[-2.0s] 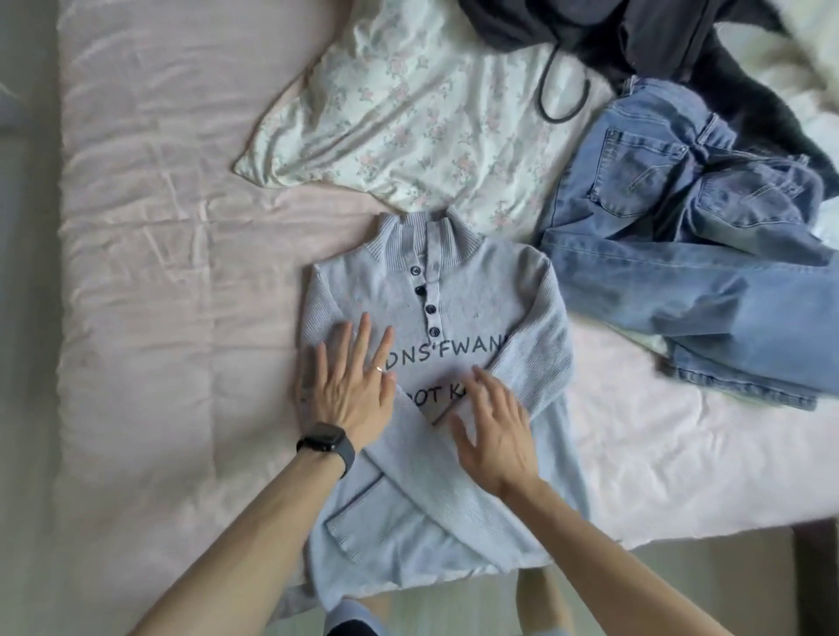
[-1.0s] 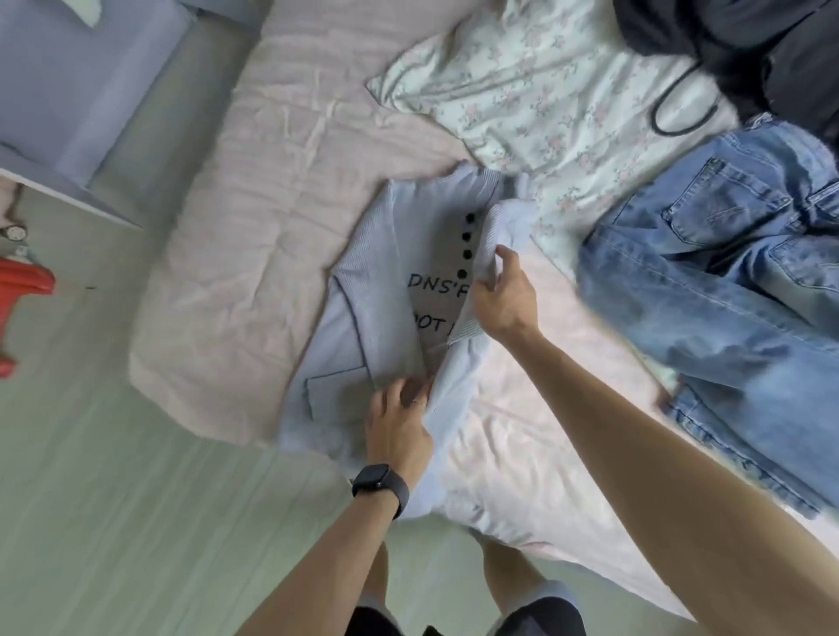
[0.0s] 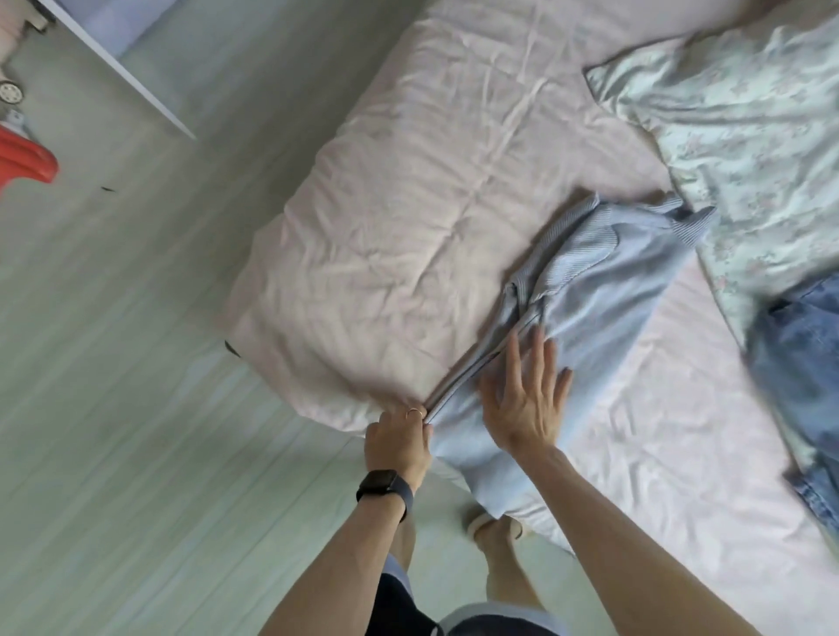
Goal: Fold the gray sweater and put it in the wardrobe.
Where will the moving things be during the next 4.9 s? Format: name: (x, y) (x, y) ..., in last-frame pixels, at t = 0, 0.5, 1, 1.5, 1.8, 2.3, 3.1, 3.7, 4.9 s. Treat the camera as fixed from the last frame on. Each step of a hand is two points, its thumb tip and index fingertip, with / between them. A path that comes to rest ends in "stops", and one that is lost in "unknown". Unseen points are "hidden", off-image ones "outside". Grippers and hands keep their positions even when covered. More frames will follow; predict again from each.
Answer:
gray sweater: (557, 334) (560, 344) (571, 337) (556, 341) (569, 323) (569, 327) (561, 330) (544, 366) (531, 517)
left hand: (428, 421)/(422, 411) (470, 379)/(466, 368) (561, 268)/(543, 265) (533, 254)/(530, 244) (582, 206)/(562, 215) (580, 249)/(599, 215) (469, 395)/(452, 362) (407, 436)/(402, 422) (443, 519)/(416, 526)
right hand: (487, 374)/(519, 335) (535, 368)/(556, 338) (612, 220)/(602, 197) (610, 206)/(619, 182) (636, 278)/(672, 254) (614, 265)/(634, 236) (526, 451)/(567, 428) (507, 508)/(525, 524) (561, 605)/(566, 596)

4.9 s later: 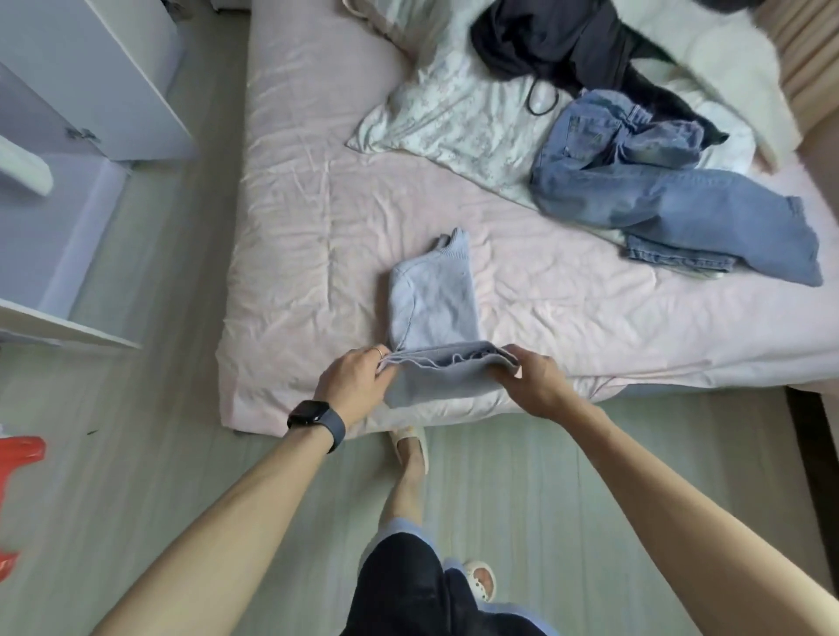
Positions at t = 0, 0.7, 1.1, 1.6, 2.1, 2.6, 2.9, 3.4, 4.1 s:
gray sweater: (439, 334) (437, 291) (430, 292) (430, 292) (430, 287) (433, 280) (345, 216) outside hidden
left hand: (393, 365)/(379, 376) (402, 241)/(387, 233) (427, 301)/(427, 272) (426, 298)/(416, 269) (429, 297)/(402, 272) (424, 298)/(409, 272) (349, 250)/(321, 215) outside unknown
right hand: (494, 370)/(499, 368) (472, 244)/(485, 250) (437, 281)/(446, 262) (438, 286)/(453, 259) (441, 293)/(467, 276) (442, 292)/(457, 267) (357, 223)/(369, 180) outside unknown

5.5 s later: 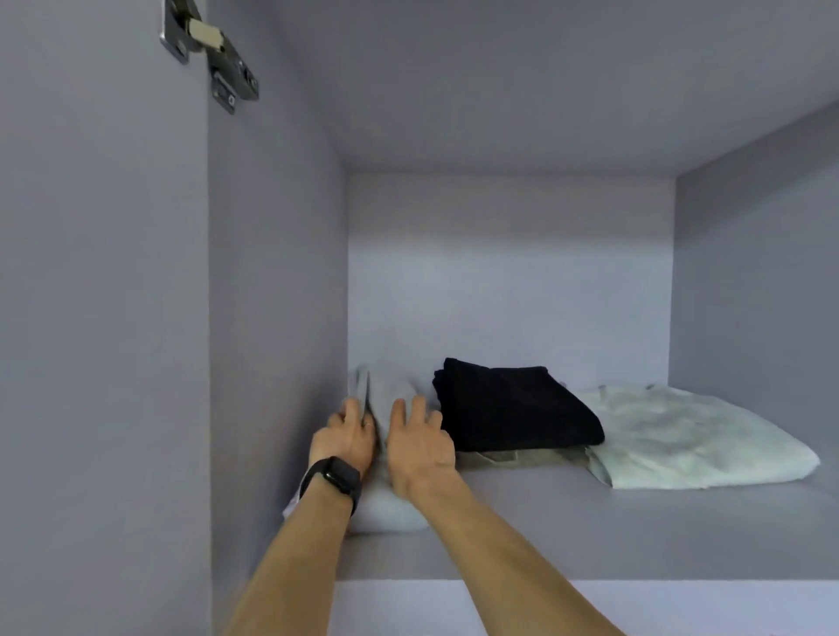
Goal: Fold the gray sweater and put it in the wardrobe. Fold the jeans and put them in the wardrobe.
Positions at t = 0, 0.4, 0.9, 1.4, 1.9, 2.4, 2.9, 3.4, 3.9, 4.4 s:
gray sweater: (380, 452) (382, 463) (393, 479) (386, 436) (386, 436) (446, 530) hidden hidden hidden hidden
left hand: (363, 424)/(361, 405) (372, 440)/(351, 435) (380, 513)/(381, 472) (362, 483)/(380, 445) (364, 476)/(378, 442) outside unknown
right hand: (401, 461)/(407, 396) (396, 449)/(418, 436) (407, 509)/(400, 466) (405, 482)/(397, 444) (406, 482)/(395, 444) outside unknown

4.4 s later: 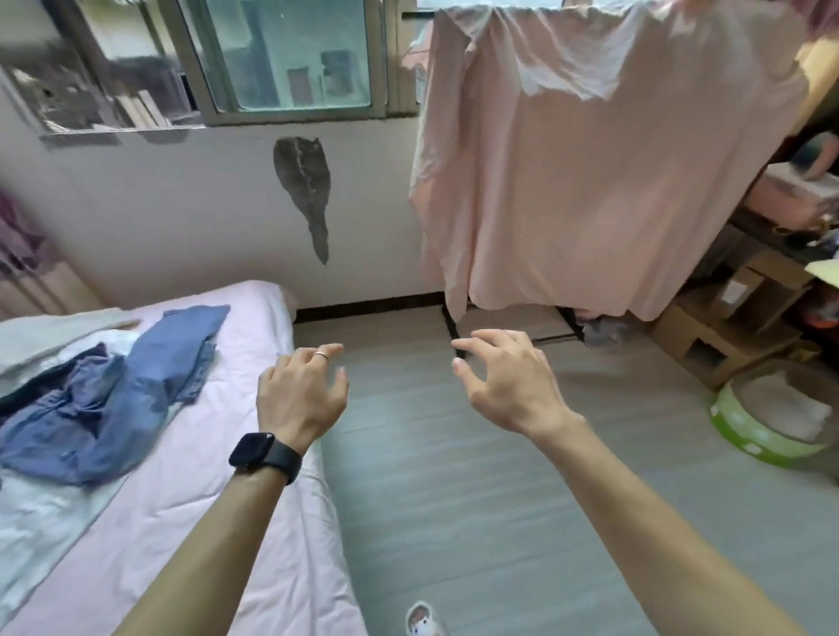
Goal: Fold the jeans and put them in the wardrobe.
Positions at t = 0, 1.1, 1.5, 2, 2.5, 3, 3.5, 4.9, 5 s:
blue jeans: (111, 400) (111, 400) (111, 400) (127, 393) (126, 383) (55, 316) (104, 181) (399, 266) (376, 269)
left hand: (340, 369)/(335, 347) (91, 331)/(70, 334) (2, 385)/outside (40, 446)/(6, 466) (13, 429)/(16, 436) outside outside (291, 272)/(284, 308) (261, 289)/(259, 320)
right hand: (458, 359)/(454, 339) (169, 254)/(153, 252) (84, 303)/(75, 300) (74, 375)/(88, 358) (69, 362)/(79, 361) outside (20, 105)/(28, 131) (293, 196)/(297, 200) (277, 201)/(289, 204)

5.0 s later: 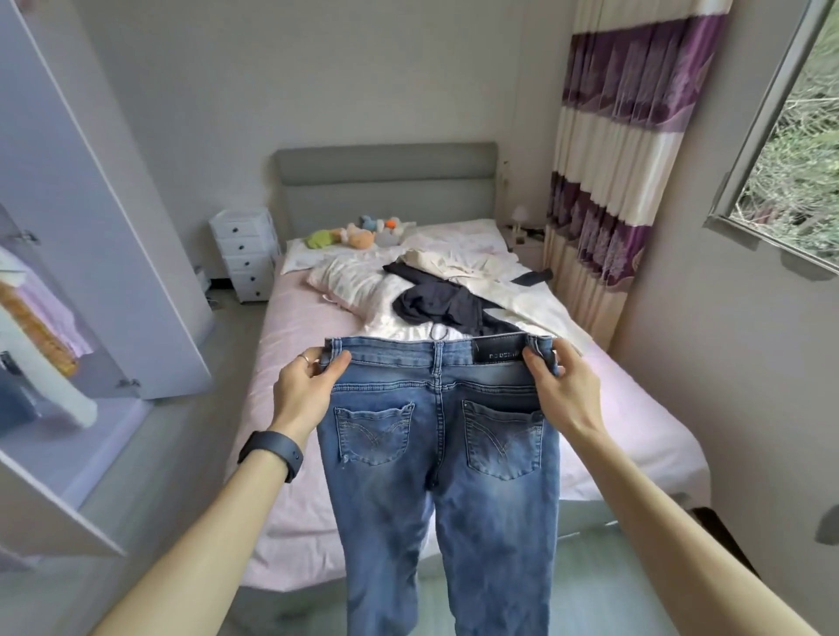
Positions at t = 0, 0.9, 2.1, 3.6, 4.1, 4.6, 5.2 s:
blue jeans: (439, 479) (418, 335) (419, 409) (394, 412) (391, 398) (395, 396) (389, 402)
left hand: (347, 351)/(340, 365) (372, 278)/(369, 286) (480, 408)/(457, 409) (376, 449)/(372, 448) (374, 398)/(368, 398) (372, 394)/(369, 398) (361, 399)/(359, 401)
right hand: (529, 352)/(538, 366) (454, 274)/(458, 282) (446, 360)/(452, 358) (380, 389)/(378, 381) (385, 377)/(387, 370) (376, 367)/(383, 367) (388, 392)/(383, 386)

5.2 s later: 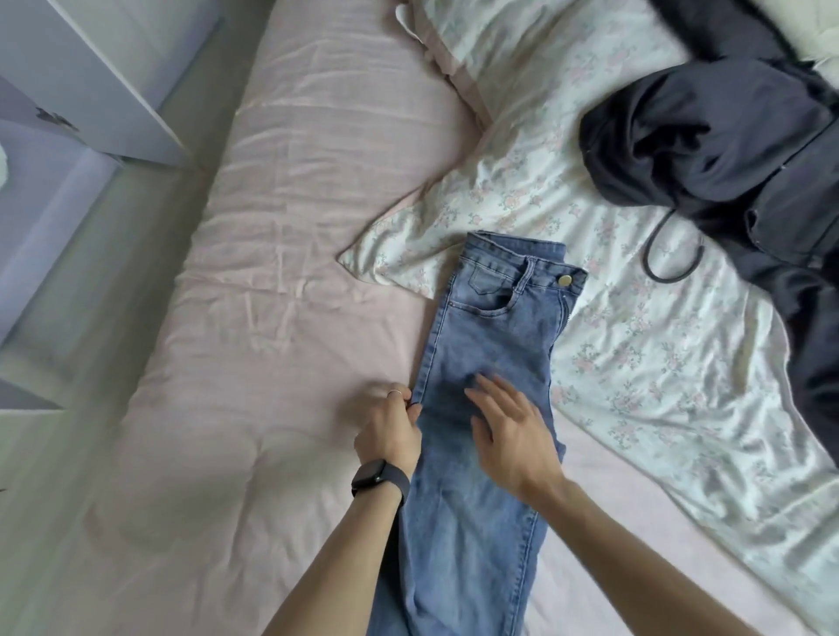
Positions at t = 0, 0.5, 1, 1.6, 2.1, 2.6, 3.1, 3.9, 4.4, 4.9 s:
blue jeans: (475, 439) (476, 479) (478, 543) outside (444, 591) (435, 593) (437, 583) outside outside outside
left hand: (412, 400)/(406, 395) (425, 580)/(391, 532) outside outside outside outside outside outside outside outside
right hand: (480, 423)/(473, 394) outside outside outside outside outside outside outside outside outside

